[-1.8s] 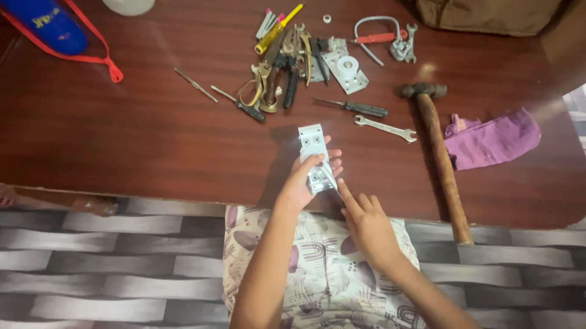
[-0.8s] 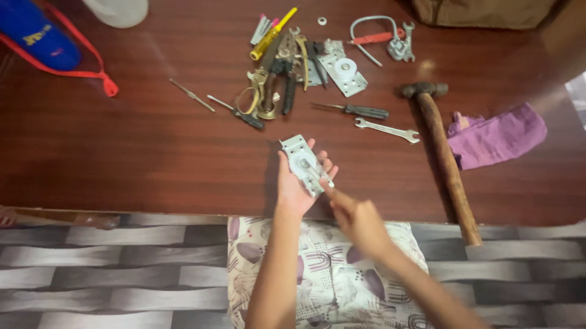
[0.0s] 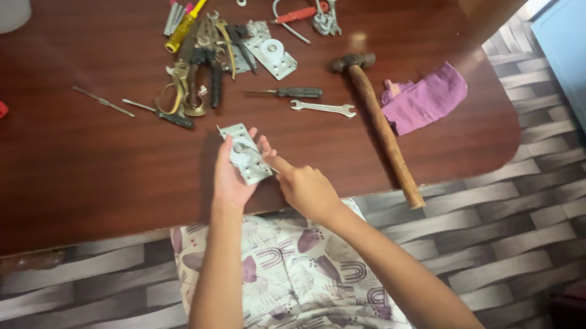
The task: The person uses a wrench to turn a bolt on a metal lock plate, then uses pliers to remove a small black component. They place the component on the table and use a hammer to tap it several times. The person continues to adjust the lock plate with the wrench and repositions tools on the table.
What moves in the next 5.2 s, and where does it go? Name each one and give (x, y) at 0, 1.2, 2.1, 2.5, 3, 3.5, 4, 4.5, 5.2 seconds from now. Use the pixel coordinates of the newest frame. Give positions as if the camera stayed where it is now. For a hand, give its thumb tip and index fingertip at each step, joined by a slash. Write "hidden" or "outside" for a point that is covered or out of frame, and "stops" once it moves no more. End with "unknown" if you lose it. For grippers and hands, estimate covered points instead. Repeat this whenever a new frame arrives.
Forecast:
silver metal lock plate with white roller: (244, 154) (225, 138) (229, 147) (225, 146) (234, 143) (233, 145) (239, 145) (239, 147) (232, 144)
long silver ring wrench: (287, 180) (276, 176) (284, 160) (272, 172) (289, 156) (293, 148) (292, 153) (285, 116) (277, 154)
left hand: (227, 137)/(253, 130) (199, 133)/(235, 119) (201, 133)/(236, 122) (200, 137)/(233, 124) (204, 127)/(238, 116) (204, 129)/(238, 121) (210, 125)/(246, 119) (211, 123)/(247, 132) (201, 131)/(239, 121)
right hand: (282, 179)/(268, 158) (240, 163)/(225, 138) (248, 156)/(222, 141) (241, 158)/(227, 141) (246, 133)/(249, 148) (242, 138)/(260, 154) (247, 143)/(254, 150) (244, 140)/(264, 142) (235, 137)/(256, 160)

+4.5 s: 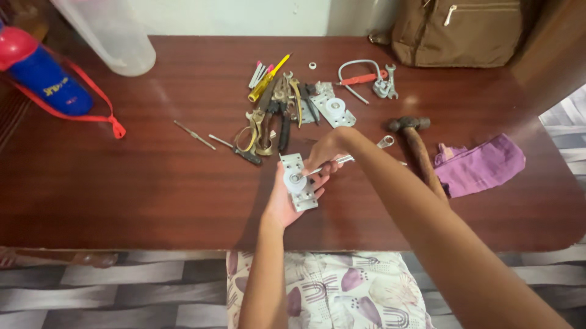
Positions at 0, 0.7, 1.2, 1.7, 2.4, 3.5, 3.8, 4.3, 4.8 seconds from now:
silver metal lock plate with white roller: (299, 182) (291, 179) (290, 177) (288, 176) (288, 176) (303, 176) (303, 176) (300, 177) (306, 180)
long silver ring wrench: (343, 159) (333, 192) (331, 197) (336, 199) (337, 198) (352, 169) (353, 180) (339, 207) (351, 225)
left hand: (277, 159)/(306, 169) (268, 165)/(300, 159) (267, 160)/(301, 153) (267, 163)/(298, 155) (267, 162)/(299, 155) (288, 157)/(313, 160) (288, 155)/(315, 161) (284, 158)/(308, 159) (315, 180)/(304, 166)
right hand: (304, 176)/(321, 180) (298, 173)/(313, 195) (301, 175)/(312, 197) (298, 181)/(311, 190) (299, 180)/(310, 189) (314, 174)/(328, 170) (314, 175)/(325, 173) (311, 184)/(323, 195) (332, 203)/(330, 215)

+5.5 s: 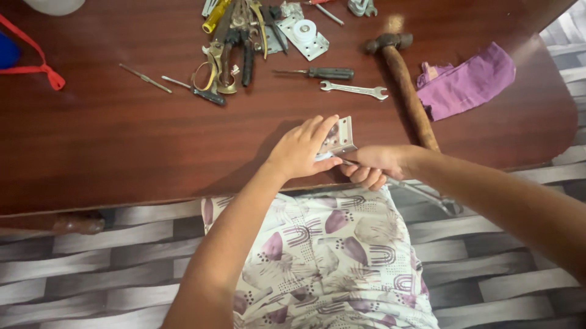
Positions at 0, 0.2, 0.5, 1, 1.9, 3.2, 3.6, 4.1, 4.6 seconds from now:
silver metal lock plate with white roller: (331, 139) (323, 118) (283, 99) (221, 119) (225, 119) (219, 111) (229, 118) (230, 115) (239, 113)
long silver ring wrench: (393, 181) (377, 182) (314, 187) (269, 167) (287, 104) (264, 147) (269, 142) (275, 135) (281, 125)
left hand: (339, 162)/(334, 116) (333, 135)/(314, 97) (293, 105)/(271, 88) (193, 124)/(219, 96) (196, 116)/(220, 91) (226, 109)/(232, 93) (225, 110)/(225, 95) (235, 108)/(228, 91) (229, 99)/(241, 87)
right hand: (338, 157)/(357, 167) (331, 143)/(348, 156) (301, 122)/(292, 149) (218, 140)/(236, 142) (245, 118)/(245, 117) (252, 126)/(253, 123) (272, 150)/(272, 131) (292, 151)/(288, 137) (305, 140)/(298, 127)

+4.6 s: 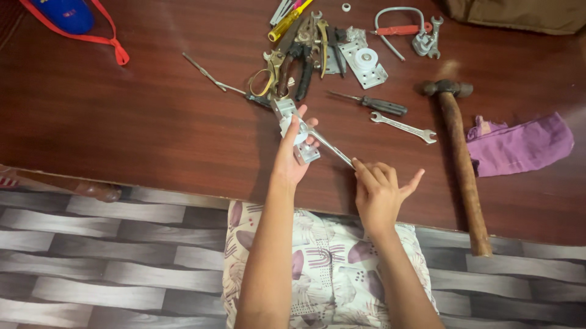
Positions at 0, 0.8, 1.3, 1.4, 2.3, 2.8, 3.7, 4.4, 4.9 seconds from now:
long silver ring wrench: (339, 154) (342, 159) (340, 176) (332, 183) (325, 184) (329, 179) (334, 173) (336, 171) (327, 175)
left hand: (293, 118)/(303, 107) (281, 111)/(315, 108) (289, 113)/(326, 111) (289, 113)/(325, 112) (288, 113)/(323, 112) (288, 112)/(324, 111) (289, 111)/(324, 110) (287, 111)/(323, 110) (283, 112)/(319, 112)
right hand: (359, 174)/(355, 160) (359, 178)/(351, 160) (352, 196)/(343, 177) (339, 205)/(339, 180) (331, 208)/(326, 166) (318, 177)/(318, 142) (324, 167)/(316, 130) (322, 163)/(306, 132) (312, 160)/(304, 130)

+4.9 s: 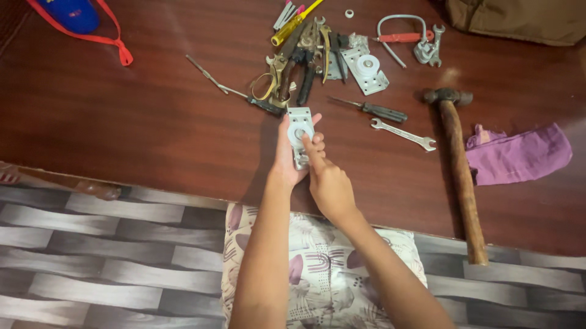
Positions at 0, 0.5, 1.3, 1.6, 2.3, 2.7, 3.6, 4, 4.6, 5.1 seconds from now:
silver metal lock plate with white roller: (301, 137) (302, 137) (302, 135) (303, 136) (302, 135) (299, 136) (285, 134) (298, 139) (309, 135) (341, 126)
long silver ring wrench: (327, 178) (339, 170) (352, 163) (358, 151) (349, 141) (343, 152) (326, 160) (357, 151) (353, 171) (383, 198)
left hand: (285, 114)/(320, 115) (283, 117)/(318, 116) (283, 119)/(316, 113) (284, 121)/(316, 113) (269, 119)/(315, 109) (271, 124)/(312, 110) (271, 123)/(305, 112) (278, 123)/(313, 115) (294, 114)/(327, 118) (352, 132)/(333, 118)
right hand: (313, 163)/(305, 133) (319, 155)/(306, 130) (328, 155)/(301, 128) (330, 149)/(300, 128) (327, 143)/(298, 129) (324, 153)/(297, 131) (298, 155)/(282, 131) (319, 147)/(294, 134) (323, 155)/(314, 136) (375, 164)/(380, 144)

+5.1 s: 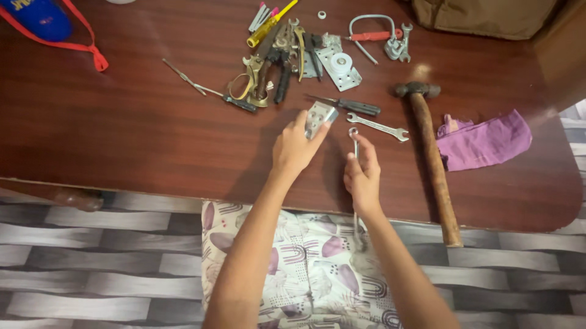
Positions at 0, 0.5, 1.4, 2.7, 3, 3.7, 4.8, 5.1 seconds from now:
silver metal lock plate with white roller: (317, 122) (321, 150) (314, 153) stops
long silver ring wrench: (356, 187) (363, 178) (358, 183) (338, 125) (330, 123) (330, 120) (329, 111) (331, 107)
left hand: (326, 127)/(308, 115) (324, 136)/(314, 132) (299, 138)/(301, 140) (280, 131)/(278, 123) (282, 131)/(280, 124) (292, 135)/(290, 129) (293, 130)/(289, 123) (293, 129)/(289, 124)
right hand: (348, 156)/(352, 137) (380, 153)/(397, 142) (354, 152)/(352, 129) (312, 110)/(314, 109) (307, 114)/(306, 109) (357, 101)/(363, 97) stops

